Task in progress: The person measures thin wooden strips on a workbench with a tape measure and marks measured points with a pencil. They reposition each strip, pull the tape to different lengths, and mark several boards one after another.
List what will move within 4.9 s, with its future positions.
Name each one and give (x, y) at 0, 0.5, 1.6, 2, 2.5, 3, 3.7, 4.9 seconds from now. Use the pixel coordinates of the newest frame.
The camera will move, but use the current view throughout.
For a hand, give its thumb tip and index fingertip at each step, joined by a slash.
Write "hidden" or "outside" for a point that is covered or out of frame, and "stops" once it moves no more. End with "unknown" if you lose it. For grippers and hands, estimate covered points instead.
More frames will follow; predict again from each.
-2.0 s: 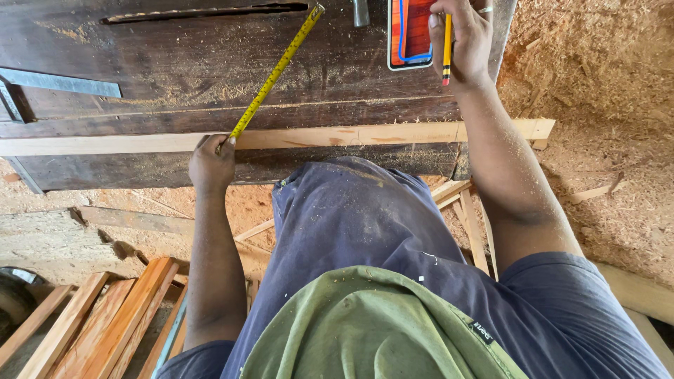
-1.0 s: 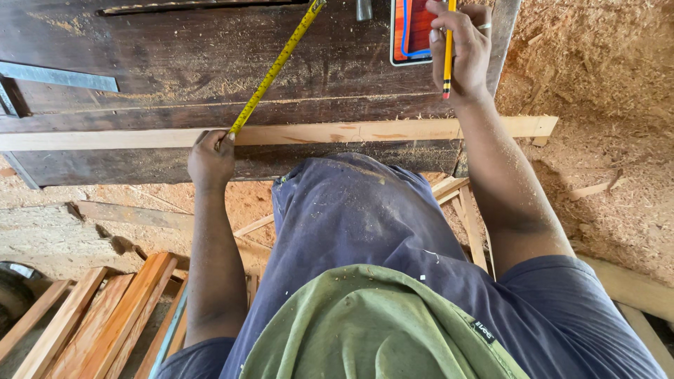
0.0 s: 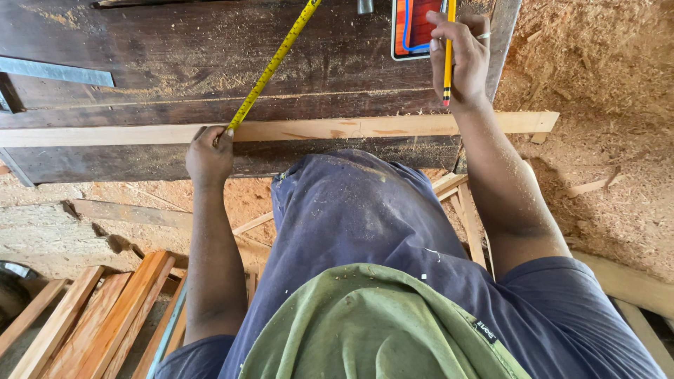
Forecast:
yellow pencil: (449, 54) (445, 57) (443, 67) (449, 68) (445, 16) (444, 20) (444, 21) (502, 84)
right hand: (439, 39)/(436, 35) (438, 43)/(433, 41) (435, 57)/(428, 46) (434, 58)/(438, 40) (430, 20)/outside (433, 17)/outside (435, 16)/outside (500, 71)/(505, 69)

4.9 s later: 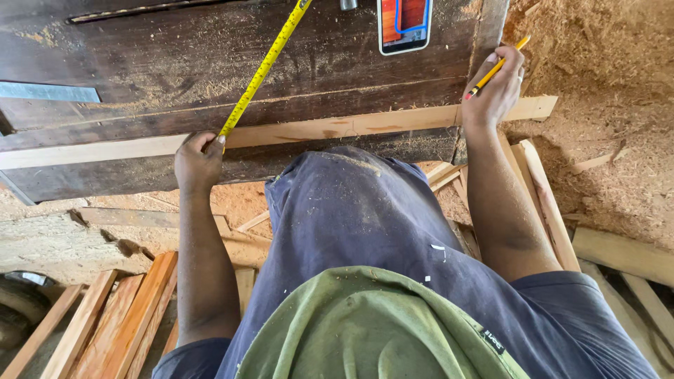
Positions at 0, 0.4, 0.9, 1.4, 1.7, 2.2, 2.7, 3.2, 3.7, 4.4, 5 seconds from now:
yellow tape measure: (259, 76) (262, 77) (260, 74) (261, 74) (260, 74) (261, 74) (261, 75) (256, 64) (318, 108) (342, 126) (349, 120)
yellow pencil: (497, 67) (498, 67) (497, 65) (496, 65) (496, 65) (496, 64) (495, 63) (495, 57) (464, 105) (444, 117) (484, 103)
left hand: (220, 139)/(216, 140) (222, 138)/(216, 140) (222, 137)/(217, 139) (223, 137)/(217, 139) (221, 138)/(218, 141) (222, 137)/(218, 140) (222, 137)/(218, 141) (220, 132)/(214, 131) (257, 148)/(255, 146) (272, 136)/(268, 135) (245, 138)/(235, 133)
right hand: (495, 54)/(500, 51) (496, 54)/(502, 50) (495, 51)/(501, 49) (495, 51)/(501, 50) (496, 49)/(500, 49) (495, 50)/(501, 48) (495, 48)/(498, 49) (495, 45)/(499, 43) (455, 92)/(453, 86) (430, 113)/(434, 106) (473, 97)/(473, 98)

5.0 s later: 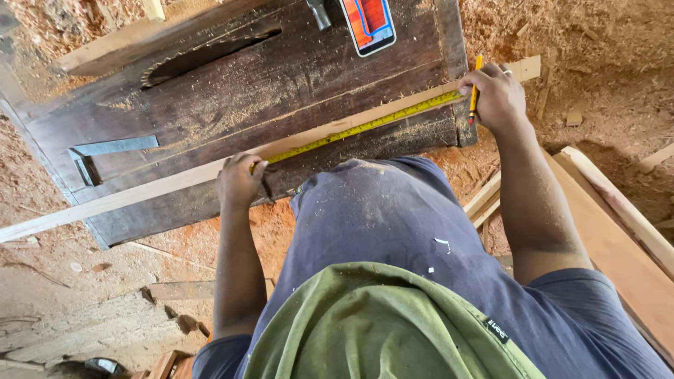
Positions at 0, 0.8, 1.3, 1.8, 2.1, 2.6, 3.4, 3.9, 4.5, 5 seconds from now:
yellow tape measure: (353, 131) (355, 113) (351, 112) (342, 111) (327, 115) (333, 114) (341, 113) (334, 120) stops
yellow pencil: (475, 89) (396, 130) (380, 131) (363, 129) (348, 134) (401, 209) (427, 186) (373, 127) stops
long thin pale wooden strip: (282, 145) (275, 157) (275, 160) (256, 168) (242, 175) (251, 165) (271, 158) stops
left hand: (267, 163)/(260, 161) (263, 152)/(255, 155) (261, 152)/(254, 154) (250, 151)/(242, 151) (236, 152)/(229, 153) (241, 151)/(233, 152) (246, 155)/(242, 147) stops
right hand: (462, 87)/(464, 89) (401, 127)/(391, 121) (382, 136)/(375, 119) (363, 135)/(358, 114) (348, 139)/(343, 119) (385, 203)/(385, 198) (408, 179)/(395, 175) (345, 129)/(350, 129) stops

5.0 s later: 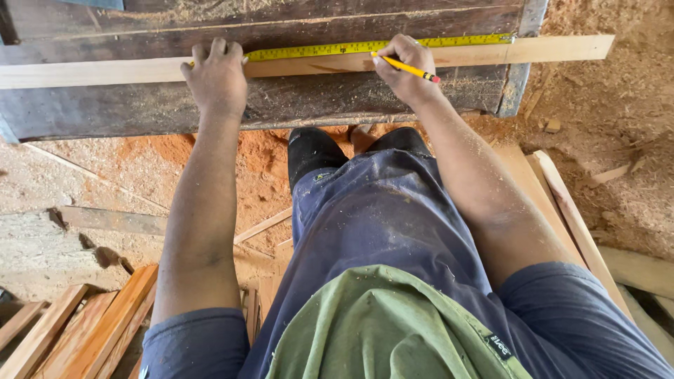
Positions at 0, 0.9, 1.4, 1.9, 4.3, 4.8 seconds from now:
yellow tape measure: (363, 47) (363, 43) (363, 39) (350, 35) (290, 70) (296, 73)
yellow pencil: (405, 67) (403, 69) (418, 50) (442, 55) (426, 92) (434, 83)
long thin pale wooden strip: (295, 66) (295, 66) (295, 66) (271, 61) (250, 87) (263, 89)
left hand: (239, 64)/(237, 55) (240, 61)/(239, 52) (244, 55)/(242, 50) (240, 60)/(235, 59) (163, 83)/(155, 82) (167, 85)/(161, 86)
right hand: (376, 59)/(387, 62) (373, 54)/(382, 58) (381, 54)/(388, 55) (434, 23)/(435, 5) (431, 63)/(433, 72) unknown

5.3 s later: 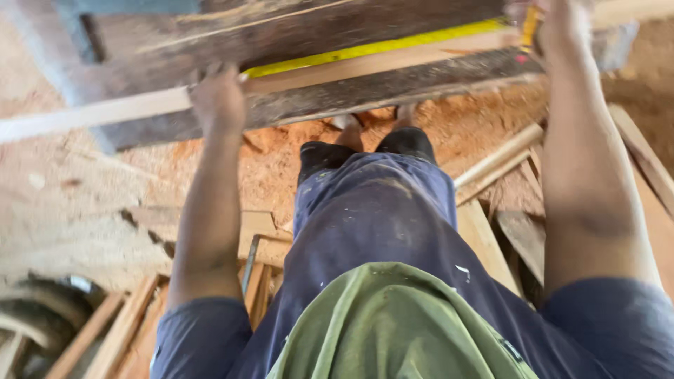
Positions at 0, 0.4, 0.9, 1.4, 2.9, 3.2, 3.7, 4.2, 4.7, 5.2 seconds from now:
yellow tape measure: (363, 49) (368, 49) (368, 50) (364, 48) (349, 66) (360, 58) (380, 55) (392, 52) (402, 52) (394, 54)
yellow pencil: (529, 28) (417, 81) (419, 68) (440, 50) (512, 51) (526, 49) (558, 45) (447, 84) (473, 75) (451, 80)
long thin pale wooden strip: (326, 73) (326, 73) (326, 73) (326, 73) (383, 74) (342, 80) stops
left hand: (236, 79)/(239, 79) (252, 78)/(245, 72) (255, 78)/(247, 70) (248, 76)/(246, 70) (234, 92)/(227, 94) (241, 81)/(237, 83) (257, 80)/(256, 72) (277, 73)/(271, 66) (282, 79)/(276, 71) (275, 82)/(272, 73)
right hand: outside (386, 65)/(383, 60) (388, 59)/(397, 59) (394, 56)/(398, 54) (487, 34)/(492, 32) (497, 32)/(501, 26) (524, 28)/(527, 19) (415, 68)/(415, 61) (440, 65)/(446, 60) (419, 68)/(425, 65)

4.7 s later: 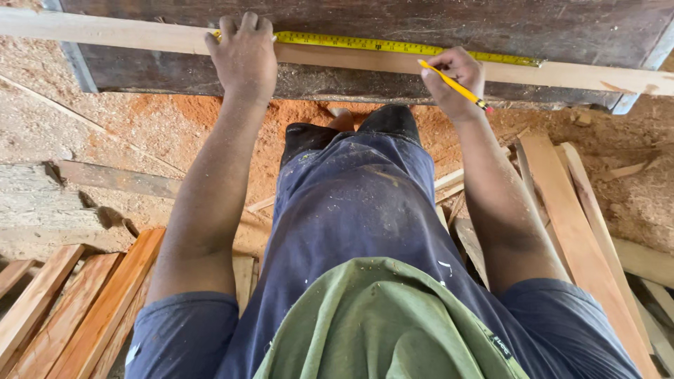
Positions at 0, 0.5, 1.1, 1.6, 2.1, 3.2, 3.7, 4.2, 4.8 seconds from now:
yellow tape measure: (395, 46) (387, 47) (384, 43) (358, 6) (342, 53) (351, 39) (351, 34) (356, 36) (361, 36)
yellow pencil: (455, 85) (436, 85) (426, 80) (422, 75) (522, 84) (521, 64) (525, 67) (530, 69) (406, 73)
long thin pale wooden strip: (342, 57) (342, 57) (342, 57) (342, 47) (378, 51) (371, 58) stops
left hand: (267, 42)/(263, 32) (260, 44)/(258, 32) (257, 36)/(255, 27) (228, 30)/(226, 33) (219, 58)/(212, 57) (213, 22)/(207, 21) (217, 22)/(210, 13) (213, 13)/(215, 14) (225, 23)/(223, 13)
right hand: (428, 69)/(435, 65) (409, 66)/(415, 64) (404, 59)/(410, 62) (405, 69)/(420, 50) (493, 56)/(523, 41) (491, 44)/(492, 41) unknown

